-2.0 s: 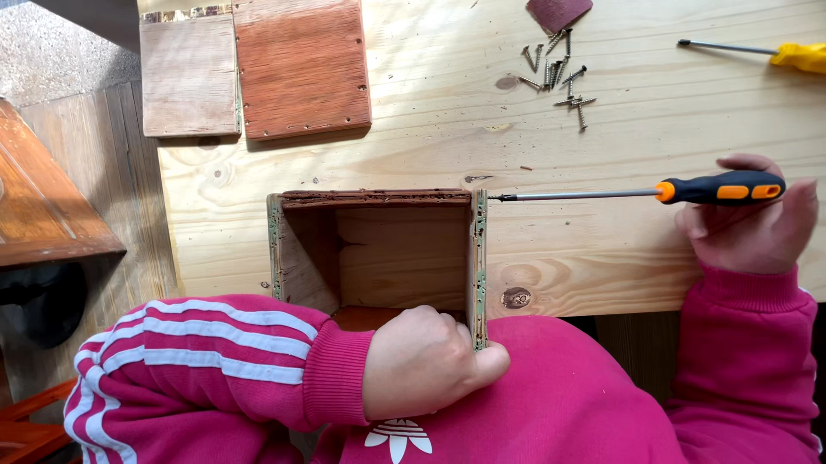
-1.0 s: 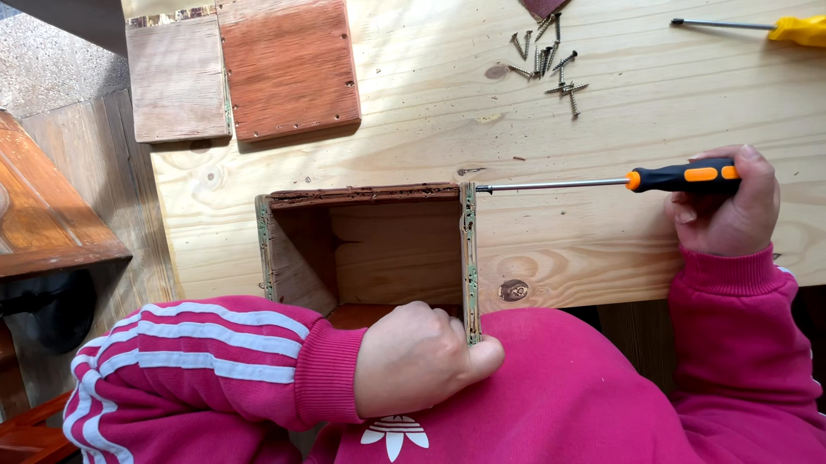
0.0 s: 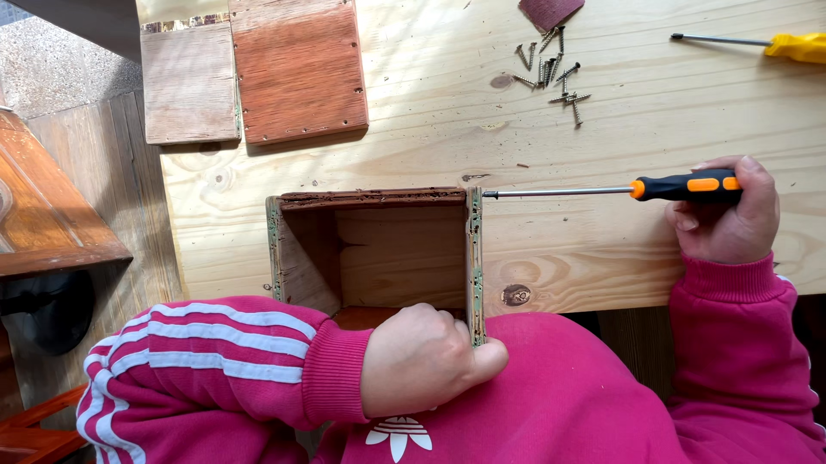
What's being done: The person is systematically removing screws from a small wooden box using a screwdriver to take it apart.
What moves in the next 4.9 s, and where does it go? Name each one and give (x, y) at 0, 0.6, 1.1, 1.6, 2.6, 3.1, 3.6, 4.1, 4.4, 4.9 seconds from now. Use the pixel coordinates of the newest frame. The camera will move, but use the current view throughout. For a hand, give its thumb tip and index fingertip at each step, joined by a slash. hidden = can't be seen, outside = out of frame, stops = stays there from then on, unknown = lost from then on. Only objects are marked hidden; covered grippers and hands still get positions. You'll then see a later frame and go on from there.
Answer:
black and orange screwdriver: (639, 189) (637, 188) (637, 187) (634, 183) (639, 178) (633, 175) (644, 174) (632, 176) (641, 170) (647, 177)
right hand: (745, 161)/(708, 174) (741, 159)/(707, 171) (740, 156)/(705, 170) (752, 152)/(689, 161) (809, 136)/(689, 151) (734, 133)/(685, 150) (756, 166)/(746, 136) (748, 134)/(684, 157) (761, 153)/(704, 138) (767, 164)/(743, 135)

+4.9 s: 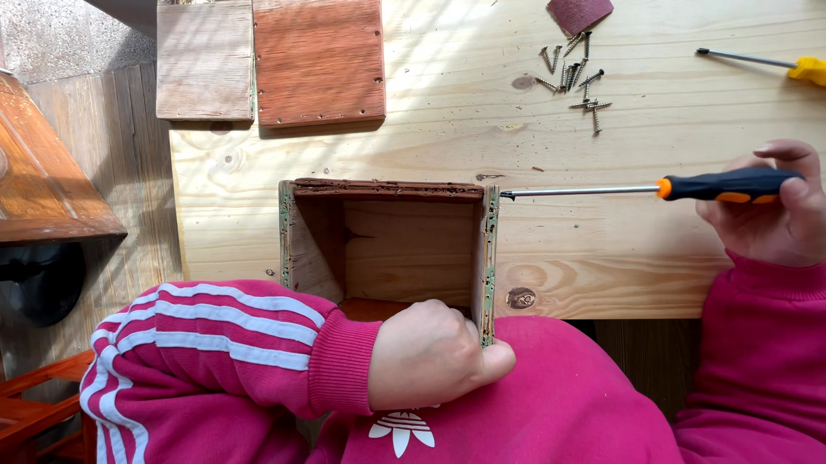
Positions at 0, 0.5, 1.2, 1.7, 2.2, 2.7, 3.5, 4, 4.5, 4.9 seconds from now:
black and orange screwdriver: (666, 188) (658, 187) (665, 185) (662, 183) (663, 179) (656, 180) (651, 181) (648, 182) (642, 183) (637, 189)
right hand: (791, 184)/(768, 154) (821, 155)/(718, 159) (795, 157)/(739, 160) (791, 156)/(742, 159) (813, 152)/(729, 157) (749, 176)/(733, 167) (741, 174)/(726, 169) (740, 172)/(718, 173) (723, 172)/(706, 158) (716, 205)/(712, 152)

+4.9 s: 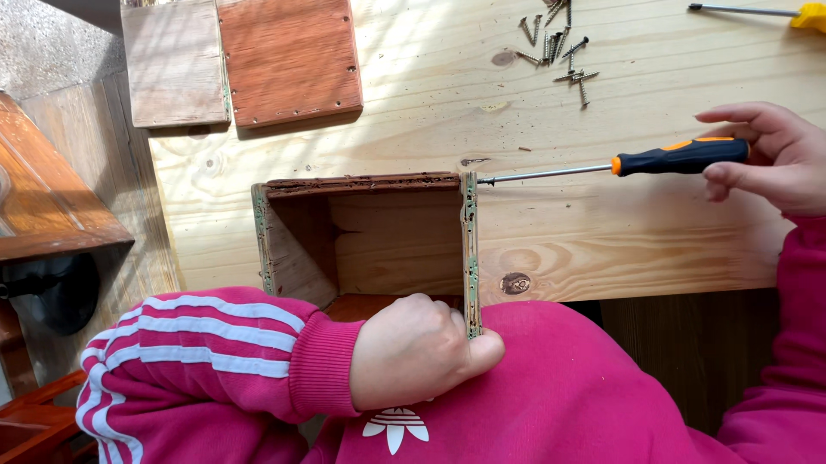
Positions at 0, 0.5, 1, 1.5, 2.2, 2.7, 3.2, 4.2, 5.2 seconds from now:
black and orange screwdriver: (621, 165) (610, 151) (601, 173) (579, 205) (579, 200) (579, 200) (591, 140) (625, 170) (617, 165)
small wooden box: (369, 253) (368, 254) (365, 257) (363, 301) (367, 280) (371, 274) stops
pale plywood side panel with green edge: (471, 254) (472, 253) (467, 256) (465, 293) (470, 263) stops
left hand: (455, 337)/(460, 348) (448, 339)/(463, 345) (450, 340)/(454, 350) (477, 322)/(469, 308) (462, 197)/(473, 195) (482, 201)/(468, 190) (449, 189)/(468, 191) (456, 189)/(471, 191) (459, 187)/(471, 186)
right hand: (710, 173)/(704, 117) (771, 103)/(698, 116) (703, 151)/(686, 144) (638, 205)/(648, 174) (485, 233)/(473, 205) (476, 180)/(499, 183) (624, 131)/(627, 99) (657, 157)/(647, 150) (683, 112)/(692, 126)

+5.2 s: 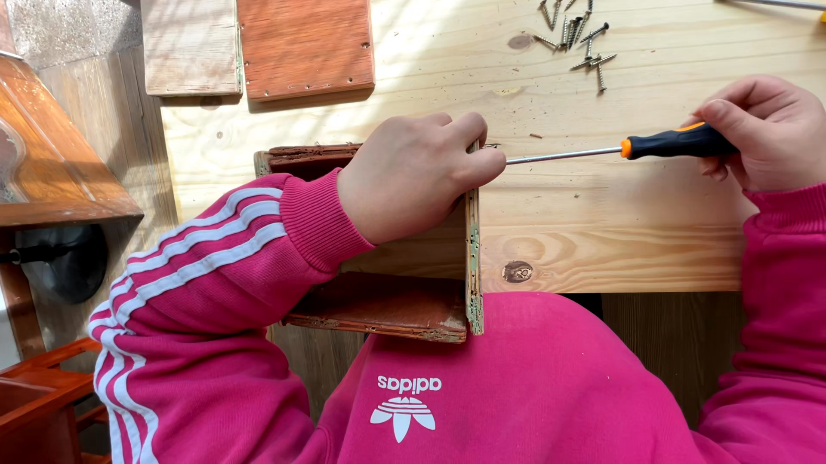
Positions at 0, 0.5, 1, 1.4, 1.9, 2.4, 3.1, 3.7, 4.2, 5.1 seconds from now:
right hand: (701, 102)/(710, 118) (699, 104)/(714, 131) (693, 123)/(708, 152) (767, 82)/(684, 113) (721, 140)/(722, 106) (733, 122)/(727, 106) (720, 149)/(728, 105) (750, 119)/(713, 115) (728, 136)/(732, 105) (777, 107)/(716, 120)

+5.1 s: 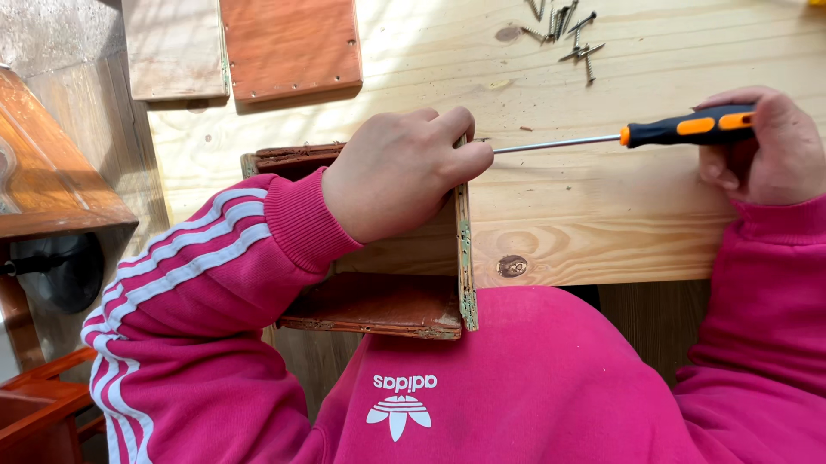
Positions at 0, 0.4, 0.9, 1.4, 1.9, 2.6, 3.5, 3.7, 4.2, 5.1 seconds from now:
black and orange screwdriver: (629, 135) (631, 135) (639, 131) (597, 42) stops
small wooden box: (361, 244) (362, 242) (364, 242) (372, 233) (370, 237) (369, 236) (372, 233) (371, 233) (359, 217) (359, 217)
pale plywood side panel with green edge: (463, 237) (466, 237) (467, 236) (475, 229) (471, 231) (470, 230) (471, 226) (470, 225) (547, 176) (282, 1)
left hand: (447, 159)/(462, 160) (444, 163)/(461, 164) (445, 162)/(461, 161) (459, 166)/(465, 161) (454, 169)/(466, 162) (445, 171)/(476, 167) (428, 173)/(467, 164) (426, 175)/(465, 165) (410, 152)/(410, 166) (56, 201)/outside
right hand: (770, 92)/(709, 108) (729, 132)/(724, 94) (752, 124)/(734, 100) (480, 144)/(488, 143) (531, 101)/(544, 84) (513, 91)/(517, 76) (513, 101)/(520, 110) (567, 47)/(573, 49) (615, 25)/outside (688, 272)/(748, 256)

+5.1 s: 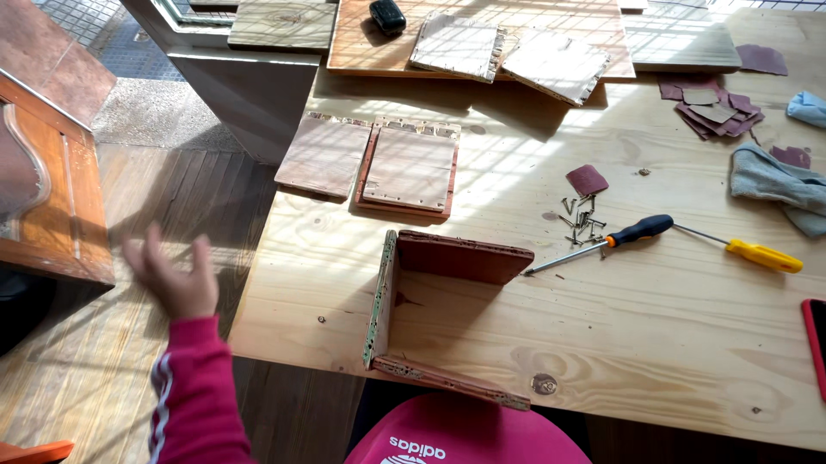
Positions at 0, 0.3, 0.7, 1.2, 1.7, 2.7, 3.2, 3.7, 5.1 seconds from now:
black and orange screwdriver: (609, 241) (609, 241) (609, 241) (609, 241) (620, 253) (730, 324) (719, 329) (628, 361) (630, 272)
small wooden box: (441, 313) (441, 313) (441, 313) (441, 313) (441, 313) (390, 327) (466, 320) (447, 314) (443, 324)
left hand: (198, 240)/(156, 224) (267, 413)/(249, 449) (369, 409)/(366, 407) (361, 393)/(360, 413) (213, 329)/(207, 327) (399, 411)/(350, 400) (491, 319)/(494, 291) (497, 269)/(496, 273) (505, 276)/(510, 260)
right hand: (687, 431)/(729, 428) (619, 384)/(635, 385) (586, 446)/(592, 450) (674, 275)/(692, 247) (651, 260)/(651, 246) (716, 362)/(701, 332) (723, 384)/(740, 366) (656, 410)/(662, 393) (659, 297)/(673, 277)

